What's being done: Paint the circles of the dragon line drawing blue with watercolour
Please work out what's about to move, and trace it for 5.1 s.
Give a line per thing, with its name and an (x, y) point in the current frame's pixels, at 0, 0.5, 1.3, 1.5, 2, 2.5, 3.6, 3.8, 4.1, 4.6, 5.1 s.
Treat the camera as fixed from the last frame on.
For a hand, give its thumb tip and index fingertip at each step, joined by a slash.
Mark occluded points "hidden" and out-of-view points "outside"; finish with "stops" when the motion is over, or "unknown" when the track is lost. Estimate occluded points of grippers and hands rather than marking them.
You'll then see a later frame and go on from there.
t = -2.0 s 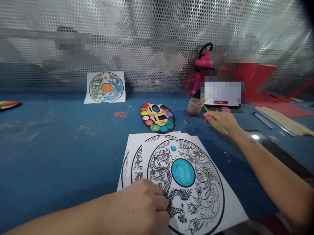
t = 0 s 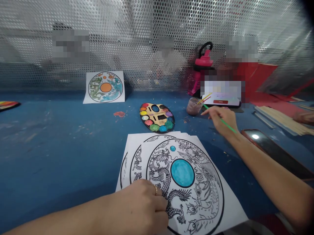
green paintbrush: (219, 117) (230, 113) (214, 132) (218, 131) (219, 133) (218, 133) (220, 132) (221, 131) (220, 132) (218, 132) (204, 120)
left hand: outside/(154, 231) (160, 231)/(153, 230) (151, 154)/(135, 168) (152, 152)/(138, 166) (156, 158)/(145, 168) (156, 159)/(149, 167) stops
right hand: (211, 109)/(203, 113) (227, 99)/(222, 110) (199, 119)/(205, 135) (203, 119)/(207, 135) (204, 120)/(208, 138) (202, 122)/(206, 138) (201, 122)/(206, 134) (202, 122)/(205, 133) (202, 122)/(206, 135) (200, 123)/(204, 134) (179, 120)/(186, 122)

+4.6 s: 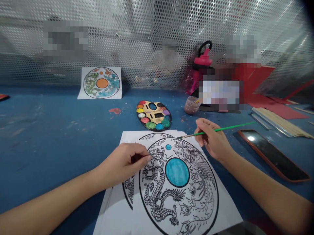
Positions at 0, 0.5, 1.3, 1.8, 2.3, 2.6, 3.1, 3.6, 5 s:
green paintbrush: (214, 131) (200, 118) (189, 119) (188, 120) (190, 119) (190, 118) (187, 119) (186, 122) (188, 122)
right hand: (196, 121)/(201, 133) (176, 118)/(183, 120) (167, 122)/(176, 124) (167, 123)/(176, 125) (169, 122)/(178, 124) (169, 121)/(177, 124) (167, 121)/(175, 123) (166, 123)/(175, 126) (166, 124)/(174, 126)

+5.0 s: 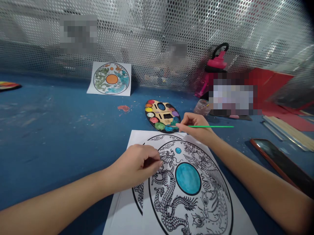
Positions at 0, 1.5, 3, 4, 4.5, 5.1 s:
green paintbrush: (202, 127) (203, 132) (209, 138) (222, 122) (213, 144) (209, 143)
dragon line drawing with blue circles: (188, 184) (188, 184) (188, 184) (189, 184) (200, 199) (198, 192)
left hand: (160, 163)/(156, 169) (160, 163)/(156, 169) (159, 164)/(156, 170) (159, 160)/(163, 145) (165, 177)/(170, 157) (167, 175)/(169, 158)
right hand: (178, 127)/(186, 129) (180, 128)/(187, 131) (184, 130)/(193, 136) (192, 115)/(203, 123) (185, 142)/(198, 146) (186, 142)/(198, 145)

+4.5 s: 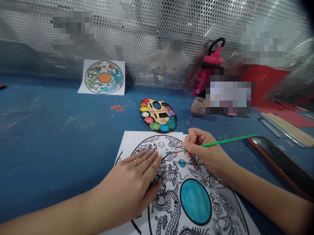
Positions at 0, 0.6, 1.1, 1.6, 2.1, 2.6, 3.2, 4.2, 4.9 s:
dragon line drawing with blue circles: (196, 204) (193, 194) stops

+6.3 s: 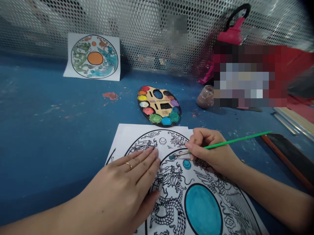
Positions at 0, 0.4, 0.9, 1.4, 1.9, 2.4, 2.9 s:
green paintbrush: (220, 144) (220, 144) (221, 143) (222, 143) (224, 142) (223, 141) (281, 129)
right hand: (183, 145)/(201, 149) (186, 145)/(204, 148) (186, 146)/(203, 148) (188, 147)/(205, 148) (188, 144)/(204, 146) (189, 142)/(207, 145) (223, 118)/(232, 132)

